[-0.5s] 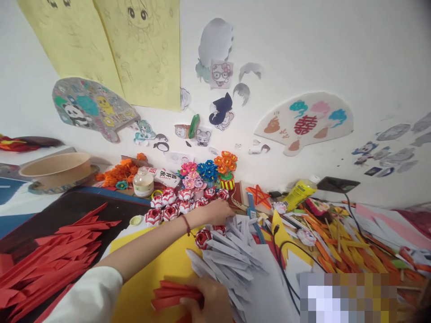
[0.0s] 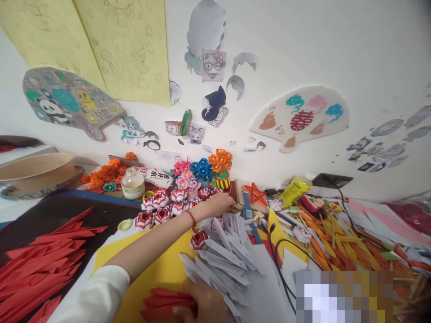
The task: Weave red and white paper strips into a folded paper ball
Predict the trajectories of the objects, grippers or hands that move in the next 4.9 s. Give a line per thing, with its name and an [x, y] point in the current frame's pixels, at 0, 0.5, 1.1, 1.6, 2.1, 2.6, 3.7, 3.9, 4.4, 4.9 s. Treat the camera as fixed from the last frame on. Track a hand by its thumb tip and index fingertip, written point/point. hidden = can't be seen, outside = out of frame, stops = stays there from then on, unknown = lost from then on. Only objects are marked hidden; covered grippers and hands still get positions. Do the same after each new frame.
bundle of folded red and white paper strips: [176, 302] [177, 300] [181, 305] [168, 320] [167, 317] [175, 297] stops
thin black elastic band: hidden hidden [169, 243] [140, 277] [152, 289] [138, 285] [138, 279] [137, 285] stops
left hand: [229, 209]/[231, 212] [233, 206]/[231, 207] [176, 251]/[175, 245] [147, 278]/[142, 286] [152, 299]/[157, 293] [142, 288]/[134, 291] [140, 287]/[126, 296] [142, 294]/[128, 298] [146, 291]/[142, 283] [144, 287]/[133, 291]

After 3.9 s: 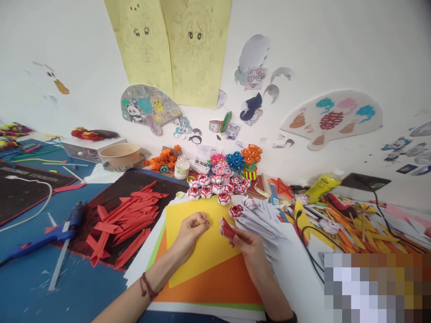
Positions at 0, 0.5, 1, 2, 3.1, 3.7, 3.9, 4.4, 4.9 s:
thin black elastic band: [205, 222] [209, 222] [207, 221] [201, 210] [205, 221] [207, 222] [204, 226] [212, 248] [202, 234]
left hand: [210, 226]/[200, 228] [213, 224]/[207, 223] [211, 222]/[202, 225] [201, 212]/[192, 215] [205, 219]/[202, 226] [205, 221]/[203, 232] [202, 225]/[207, 232] [215, 248]/[218, 246] [204, 236]/[202, 232]
right hand: [232, 234]/[228, 228] [232, 234]/[228, 228] [234, 235]/[229, 228] [233, 235]/[229, 228] [235, 235]/[230, 228] [236, 231]/[236, 225] stops

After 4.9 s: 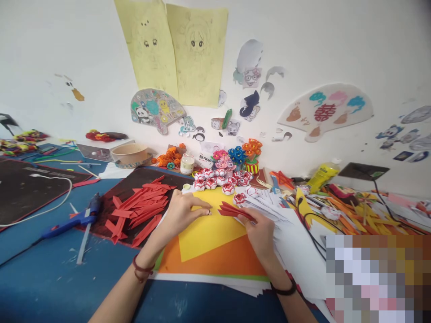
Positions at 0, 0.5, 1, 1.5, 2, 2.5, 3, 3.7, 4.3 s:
bundle of folded red and white paper strips: [238, 213] [231, 217] [232, 217] [231, 219] [225, 224] [226, 224] [225, 224] [233, 218] [244, 214]
thin black elastic band: [209, 212] [214, 216] [216, 220] [220, 221] [223, 225] [226, 226] [223, 228] [233, 225] [242, 240]
left hand: [211, 213]/[209, 210] [216, 220]/[214, 208] [217, 226]/[217, 210] [222, 230]/[222, 213] [223, 227]/[223, 222] [224, 227]/[225, 223] [228, 231]/[224, 223] [233, 228]/[228, 228] [245, 249]/[245, 245]
right hand: [240, 213]/[239, 209] [236, 217]/[233, 214] [239, 217]/[236, 216] [236, 218]/[233, 217] [229, 224]/[226, 224] [231, 223]/[227, 224] [228, 224]/[226, 225] [235, 218]/[233, 223] [246, 212]/[245, 217]

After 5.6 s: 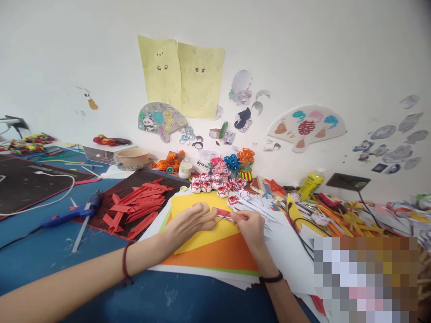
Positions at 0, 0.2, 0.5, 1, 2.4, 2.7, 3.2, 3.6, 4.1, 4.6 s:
bundle of folded red and white paper strips: [231, 215] [230, 215] [231, 214] [231, 218] [230, 208] [229, 208] [226, 209] [226, 212] [220, 213] [218, 217]
thin black elastic band: [223, 216] [221, 215] [225, 214] [228, 218] [226, 209] [224, 208] [223, 209] [223, 210] [220, 206] [217, 210]
left hand: [193, 223]/[218, 222] [191, 219]/[217, 221] [194, 212]/[221, 218] [199, 214]/[224, 222] [228, 217]/[229, 216] [224, 219]/[228, 207] [223, 214]/[228, 211] [222, 213]/[224, 212] [222, 215]/[225, 201] [208, 207]/[225, 202]
right hand: [233, 212]/[233, 217] [235, 211]/[234, 217] [234, 213]/[235, 222] [236, 216]/[237, 227] [234, 208]/[232, 210] [232, 209]/[228, 211] [232, 210]/[228, 213] [229, 212]/[226, 217] [224, 215]/[219, 216] [224, 220]/[216, 222]

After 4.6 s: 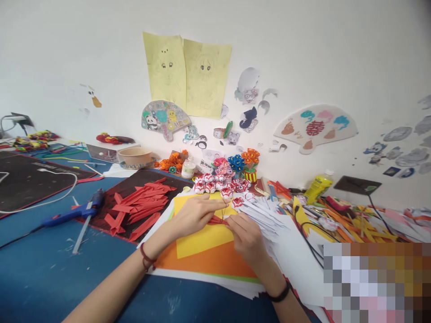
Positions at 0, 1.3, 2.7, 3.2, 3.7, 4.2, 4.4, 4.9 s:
bundle of folded red and white paper strips: [223, 221] [238, 208] [240, 220] [245, 219] [244, 220] [239, 220] [236, 218] [230, 215]
thin black elastic band: [223, 214] [230, 214] [237, 218] [244, 217] [246, 221] [238, 219] [236, 218] [232, 217]
left hand: [213, 210]/[230, 205] [207, 215]/[221, 215] [191, 208]/[221, 221] [197, 202]/[232, 223] [202, 209]/[226, 226] [226, 215]/[229, 211] [226, 216]/[227, 212] [222, 212]/[220, 211]
right hand: [230, 224]/[221, 225] [241, 208]/[241, 215] [242, 216]/[246, 224] [250, 218]/[259, 230] [248, 216]/[257, 229] [240, 211]/[236, 225] [242, 210]/[233, 226] [233, 212]/[233, 227]

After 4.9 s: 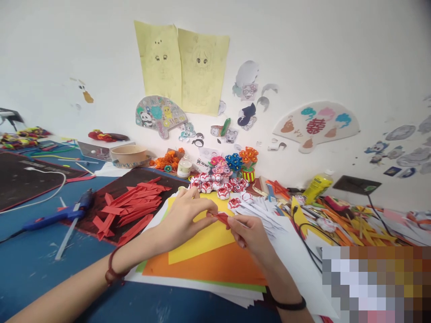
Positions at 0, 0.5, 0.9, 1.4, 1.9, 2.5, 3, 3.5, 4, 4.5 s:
bundle of folded red and white paper strips: [225, 219] [224, 219] [228, 217] [236, 216] [235, 217] [223, 213] [230, 208] [225, 217] [221, 220] [222, 222]
thin black elastic band: [227, 221] [226, 220] [229, 218] [238, 219] [236, 220] [222, 212] [229, 208] [224, 216] [221, 220] [222, 222]
left hand: [216, 216]/[214, 215] [216, 214]/[211, 214] [215, 213]/[214, 213] [214, 223]/[219, 226] [221, 235]/[227, 237] [217, 225]/[224, 227] [215, 230]/[225, 232] [214, 212]/[214, 198] [216, 215]/[212, 218] [213, 215]/[209, 219]
right hand: [228, 216]/[228, 231] [226, 216]/[227, 231] [231, 213]/[231, 228] [239, 213]/[238, 227] [238, 214]/[236, 231] [227, 218]/[221, 219] [232, 210]/[228, 220] [231, 212]/[224, 225] [215, 224]/[220, 231] [218, 226]/[225, 237]

